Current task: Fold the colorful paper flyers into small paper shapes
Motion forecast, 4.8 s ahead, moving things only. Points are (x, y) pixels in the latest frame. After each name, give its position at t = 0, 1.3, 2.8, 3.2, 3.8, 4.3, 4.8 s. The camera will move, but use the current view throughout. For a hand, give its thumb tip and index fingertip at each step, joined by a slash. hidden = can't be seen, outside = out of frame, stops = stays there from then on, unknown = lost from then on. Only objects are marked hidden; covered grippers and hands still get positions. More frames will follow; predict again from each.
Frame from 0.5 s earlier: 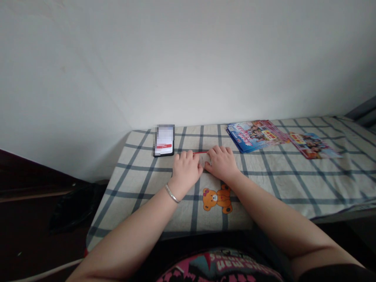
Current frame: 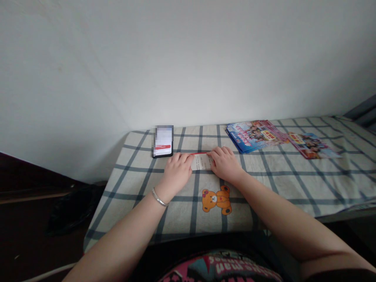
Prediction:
left hand: (189, 167)/(194, 158) (188, 164)/(193, 161) (199, 159)/(199, 160) (200, 159)/(200, 161) (198, 160)/(199, 162) (195, 160)/(197, 162) (194, 161)/(196, 163)
right hand: (214, 161)/(209, 155) (205, 167)/(204, 167) (205, 158)/(204, 161) stops

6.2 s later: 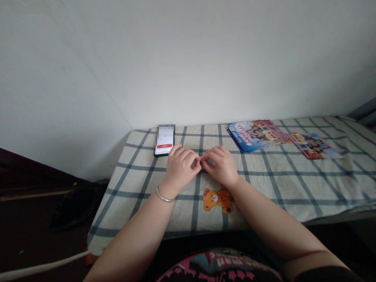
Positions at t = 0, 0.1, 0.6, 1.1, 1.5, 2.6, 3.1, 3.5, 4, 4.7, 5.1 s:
red and white paper flyer: (201, 159) (201, 159) (202, 158) (202, 153) (202, 147) (200, 152) (201, 149) (201, 150) stops
left hand: (195, 160)/(198, 163) (195, 160)/(198, 163) (191, 159)/(193, 161) (185, 155)/(187, 157) (187, 152)/(189, 153) (194, 162)/(196, 142) (195, 160)/(201, 158) (197, 167)/(204, 158) (194, 162)/(199, 157) (195, 165)/(194, 167) (195, 169)/(193, 169)
right hand: (204, 160)/(203, 162) (204, 160)/(202, 162) (211, 156)/(209, 159) (220, 150)/(218, 151) (219, 149)/(217, 148) (213, 154)/(212, 148) (216, 153)/(212, 148) (219, 152)/(212, 150) (213, 160)/(208, 159) (207, 167)/(205, 168) (209, 165)/(211, 167)

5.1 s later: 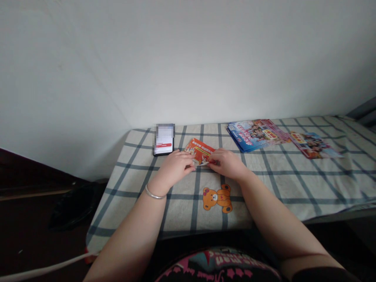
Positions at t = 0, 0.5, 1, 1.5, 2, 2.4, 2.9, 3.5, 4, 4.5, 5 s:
left hand: (195, 168)/(193, 169) (197, 168)/(199, 164) (199, 170)/(202, 168) (202, 170)/(204, 169) (201, 168)/(203, 169) (201, 169)/(203, 165) (201, 170)/(206, 165) (200, 169)/(204, 168) (201, 169)/(204, 167) (202, 172)/(202, 168) (202, 172)/(202, 168)
right hand: (209, 164)/(210, 166) (220, 160)/(217, 162) (215, 155)/(214, 157) (211, 151)/(210, 153) (210, 151)/(210, 153) (211, 152)/(211, 153) (211, 152)/(211, 152) (211, 152)/(211, 152) (211, 151)/(212, 151) (210, 161)/(209, 162) (210, 165)/(205, 167)

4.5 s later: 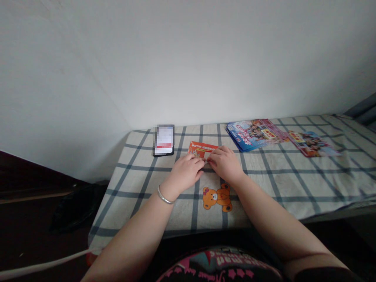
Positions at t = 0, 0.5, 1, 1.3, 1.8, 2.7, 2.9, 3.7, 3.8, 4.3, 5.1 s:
left hand: (202, 172)/(202, 168) (203, 172)/(202, 168) (203, 173)/(203, 168) (203, 173)/(203, 168) (208, 174)/(209, 164) (203, 171)/(202, 172) (201, 171)/(200, 171) (201, 168)/(203, 160) (201, 169)/(203, 160) (201, 163)/(202, 164) (196, 156)/(196, 150)
right hand: (210, 161)/(209, 162) (210, 165)/(205, 167) (213, 161)/(212, 162) (219, 158)/(217, 158) (222, 156)/(221, 157) (221, 156)/(223, 159) (221, 156)/(222, 157) (214, 159)/(214, 162) (212, 159)/(212, 161) (212, 155)/(211, 158) (215, 155)/(216, 140)

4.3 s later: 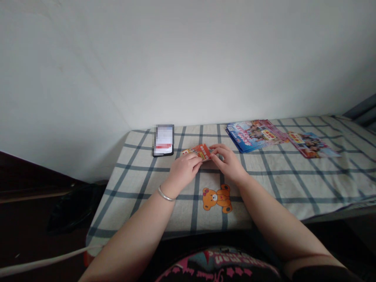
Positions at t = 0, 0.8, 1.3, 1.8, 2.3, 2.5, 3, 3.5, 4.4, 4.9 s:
left hand: (200, 163)/(201, 164) (196, 156)/(196, 150) (195, 154)/(191, 150) (189, 154)/(185, 142) (195, 158)/(199, 154) (200, 162)/(205, 159) (200, 168)/(204, 163) (197, 163)/(199, 156) (200, 171)/(201, 156) (201, 172)/(202, 157)
right hand: (212, 155)/(211, 158) (215, 155)/(216, 140) (216, 151)/(215, 151) (218, 153)/(217, 151) (217, 155)/(216, 147) (217, 155)/(216, 147) (216, 155)/(213, 156) (219, 162)/(212, 160) (215, 166)/(212, 168) (211, 161)/(211, 163)

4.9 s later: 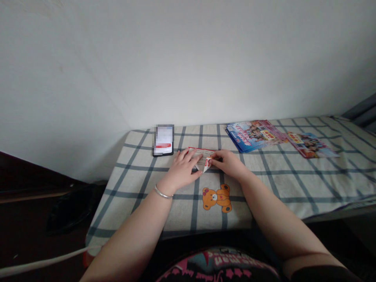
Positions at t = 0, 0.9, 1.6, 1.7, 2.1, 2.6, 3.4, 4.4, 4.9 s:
left hand: (201, 172)/(202, 157) (203, 168)/(201, 155) (200, 171)/(200, 155) (200, 171)/(199, 155) (202, 169)/(203, 157) (201, 171)/(208, 165) (204, 172)/(206, 171) stops
right hand: (210, 161)/(211, 163) (208, 161)/(209, 160) (208, 160)/(209, 160) (208, 160)/(209, 160) (209, 156)/(209, 155) (209, 155)/(209, 155) (210, 155)/(210, 153) (212, 166)/(209, 168) (216, 164)/(211, 161)

